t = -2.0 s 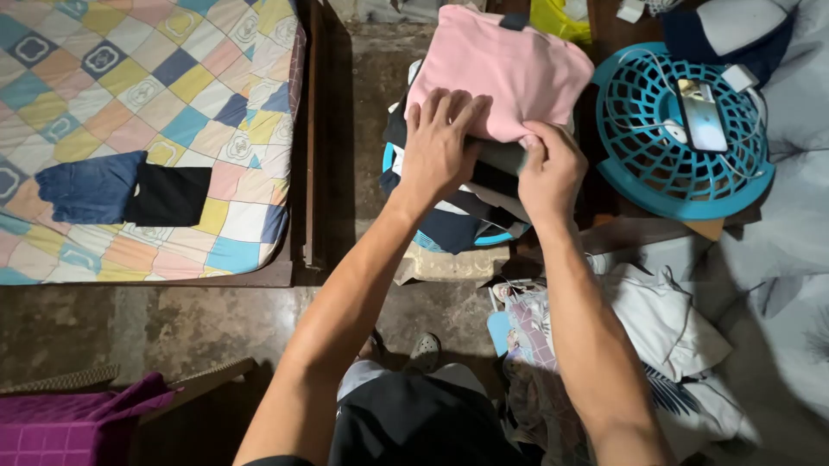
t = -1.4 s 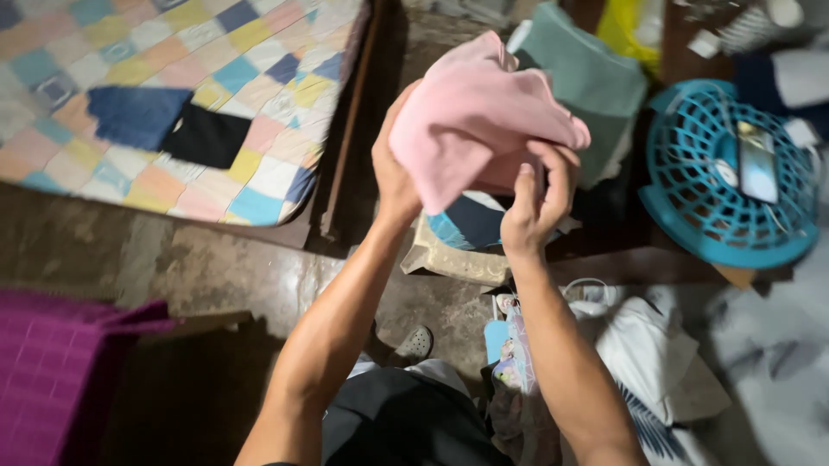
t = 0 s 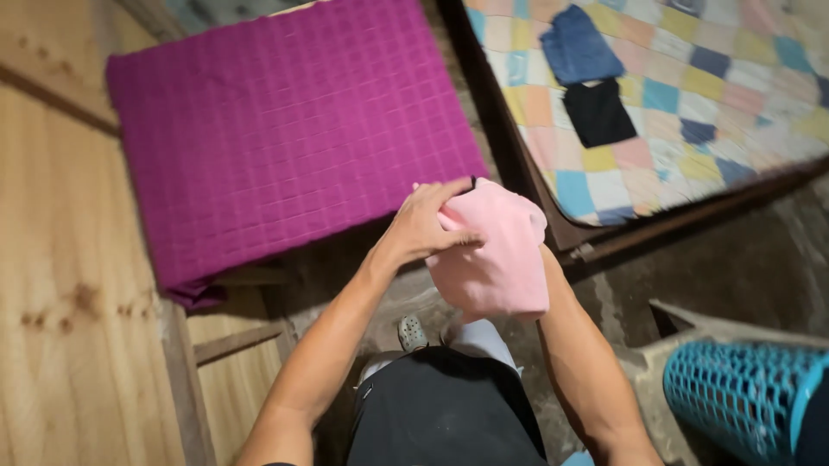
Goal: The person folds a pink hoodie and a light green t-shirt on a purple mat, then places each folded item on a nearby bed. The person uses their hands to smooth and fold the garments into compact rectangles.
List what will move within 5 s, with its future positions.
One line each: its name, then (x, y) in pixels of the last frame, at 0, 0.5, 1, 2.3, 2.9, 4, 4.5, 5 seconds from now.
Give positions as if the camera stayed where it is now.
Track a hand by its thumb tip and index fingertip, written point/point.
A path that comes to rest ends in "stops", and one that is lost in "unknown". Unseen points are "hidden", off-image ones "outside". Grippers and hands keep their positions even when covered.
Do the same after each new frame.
pink shirt: (492, 249) (372, 182) (299, 157) (295, 183) (292, 145) (314, 176) (305, 162) outside
left hand: (482, 244)/(468, 182) (291, 130)/(294, 139) (140, 114)/(153, 118) (185, 200)/(189, 205) (125, 163)/(138, 159) (168, 209)/(171, 195) (190, 162)/(182, 170) outside
right hand: (441, 249)/(426, 215) (344, 170)/(333, 163) (389, 108)/(366, 137) (376, 154)/(384, 160) (431, 112)/(429, 118) (411, 171)/(412, 175) (360, 102)/(374, 122) outside

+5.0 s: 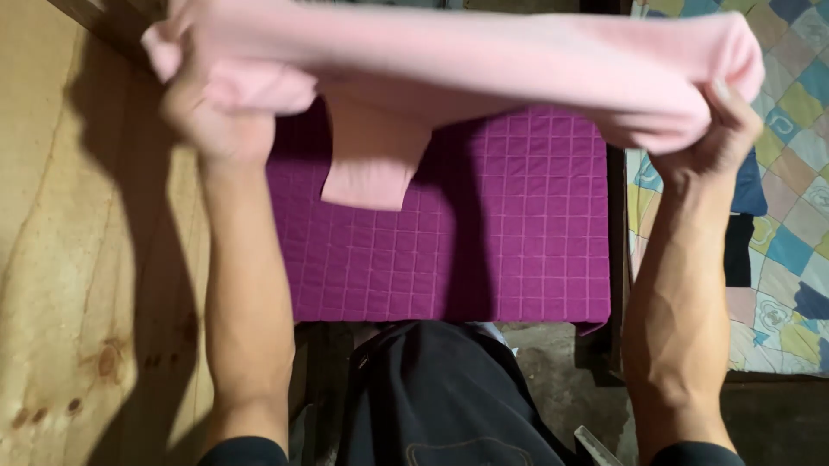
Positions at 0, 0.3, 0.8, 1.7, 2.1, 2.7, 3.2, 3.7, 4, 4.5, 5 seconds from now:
pink shirt: (453, 67) (470, 183) (441, 222) (438, 240) (428, 228) (433, 203) (437, 225) (429, 226) (424, 218) (432, 229) (436, 230)
left hand: (188, 39)/(165, 16) (265, 222)/(274, 220) (340, 244)/(314, 240) (325, 192)/(309, 188) (329, 136)/(308, 133) (298, 103)/(305, 94) (325, 130)/(338, 139) (355, 138)/(371, 130) (351, 118)/(345, 88) (332, 141)/(304, 134) (341, 161)/(322, 155)
right hand: (713, 82)/(693, 40) (607, 226)/(591, 197) (547, 245)/(545, 249) (550, 201)/(554, 197) (507, 157)/(521, 156) (565, 138)/(553, 133) (457, 138)/(457, 120) (383, 126)/(382, 139) (410, 109)/(400, 106) (452, 137)/(452, 131) (513, 173)/(528, 152)

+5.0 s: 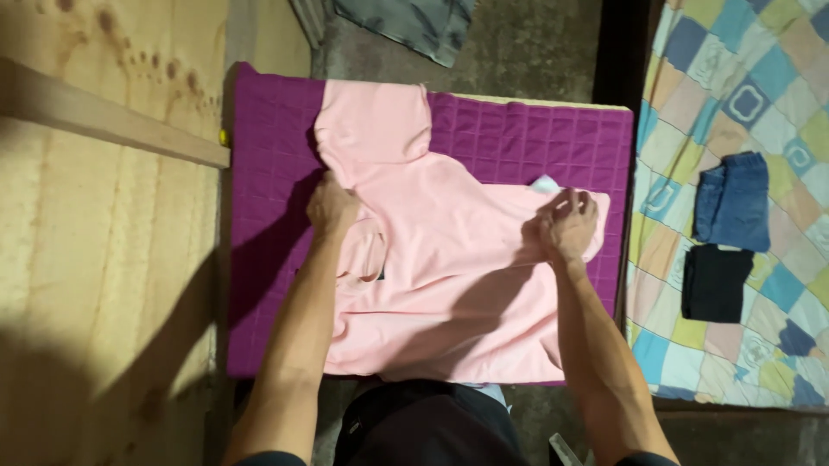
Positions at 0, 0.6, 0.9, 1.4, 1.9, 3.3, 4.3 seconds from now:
pink shirt: (453, 265) (453, 264) (459, 260) (466, 257) (464, 250) (479, 254) (497, 272)
left hand: (354, 191)/(331, 181) (457, 177)/(462, 159) (449, 166)/(449, 158) (476, 219)/(470, 191) (473, 304)/(460, 274) (504, 391)/(503, 382) (374, 368)/(353, 355)
right hand: (546, 212)/(566, 191) (607, 198)/(612, 202) (635, 186)/(641, 190) (615, 216)/(630, 197) (566, 294)/(575, 290) (636, 349)/(636, 343) (501, 366)/(500, 353)

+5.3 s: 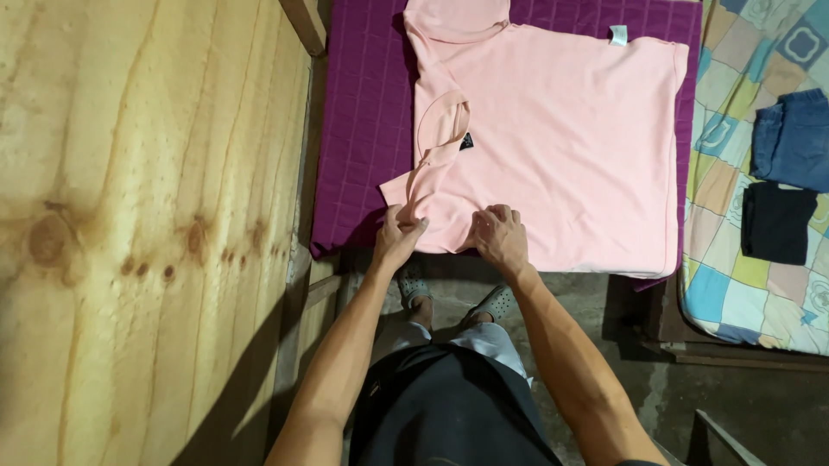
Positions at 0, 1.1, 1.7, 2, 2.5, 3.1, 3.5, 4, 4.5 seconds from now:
pink shirt: (544, 149) (543, 134) (535, 137) (541, 144) (531, 145) (520, 147) (517, 142) (512, 141) (517, 149)
left hand: (422, 222)/(403, 211) (435, 247)/(431, 235) (408, 213)/(391, 207) (421, 194)/(395, 175) (361, 186)/(357, 192) (370, 211)/(369, 215) (407, 247)/(403, 245) (408, 247)/(402, 247) (386, 259)/(384, 257)
right hand: (477, 229)/(480, 210) (485, 233)/(482, 207) (503, 230)/(493, 214) (496, 225)/(488, 217) (471, 229)/(462, 219) (506, 230)/(505, 222) (603, 250)/(613, 243) (643, 256)/(675, 251) (673, 258)/(665, 261)

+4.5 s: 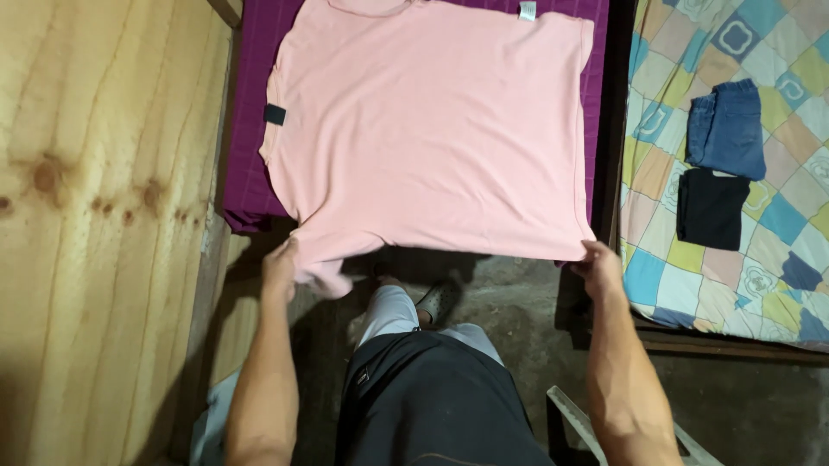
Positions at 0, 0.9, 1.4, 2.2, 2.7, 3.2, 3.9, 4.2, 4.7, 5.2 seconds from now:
pink shirt: (434, 129) (443, 112) (440, 126) (435, 116) (435, 116) (431, 120) (423, 116) stops
left hand: (294, 239)/(298, 238) (305, 181)/(274, 175) (276, 174)/(263, 167) (280, 198)/(255, 188) (291, 189)/(277, 184) (283, 130)/(274, 107) (297, 133)/(296, 118) (318, 201)/(302, 192) (314, 139)/(311, 152) (318, 138)/(309, 130)
right hand: (587, 241)/(581, 245) (566, 192)/(585, 195) (575, 224)/(578, 226) (586, 216)/(605, 209) (495, 182)/(504, 174) (384, 162)/(380, 167) (382, 145)/(372, 149) (403, 158)/(394, 165) (390, 164)/(391, 172) (394, 147)/(402, 146)

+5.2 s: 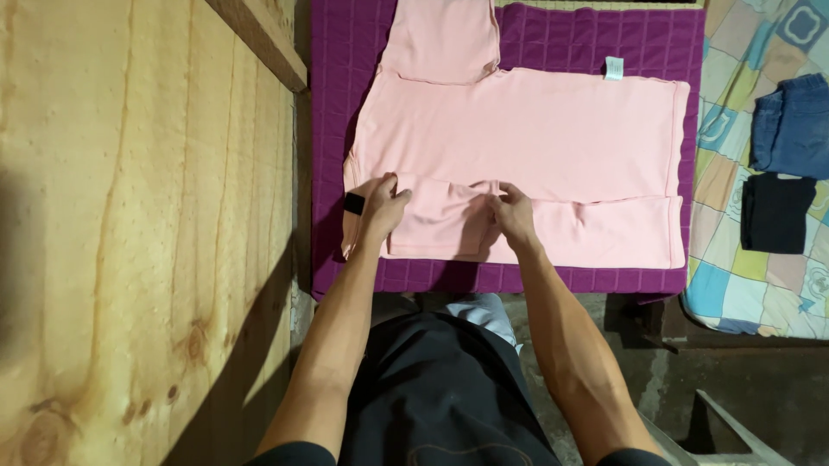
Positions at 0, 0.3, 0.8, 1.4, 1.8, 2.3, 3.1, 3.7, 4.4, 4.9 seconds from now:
pink shirt: (518, 166) (518, 167) (517, 167) (525, 159) (525, 159) (508, 163) (556, 148) (536, 201) (546, 215) (594, 202)
left hand: (410, 191)/(395, 179) (402, 200)/(387, 173) (399, 225)/(405, 190) (398, 167)/(390, 149) (400, 100)/(380, 85) (408, 77)/(372, 60) (397, 49)/(393, 11) (413, 196)/(400, 168) (439, 207)/(443, 192) (454, 114)/(446, 111)
right hand: (488, 195)/(491, 190) (480, 218)/(495, 185) (484, 228)/(497, 182) (545, 187)/(555, 170) (632, 144)/(643, 133) (630, 125)/(634, 104) (694, 113)/(684, 106) (654, 220)/(644, 211) (684, 199)/(678, 191) (731, 154)/(726, 143)

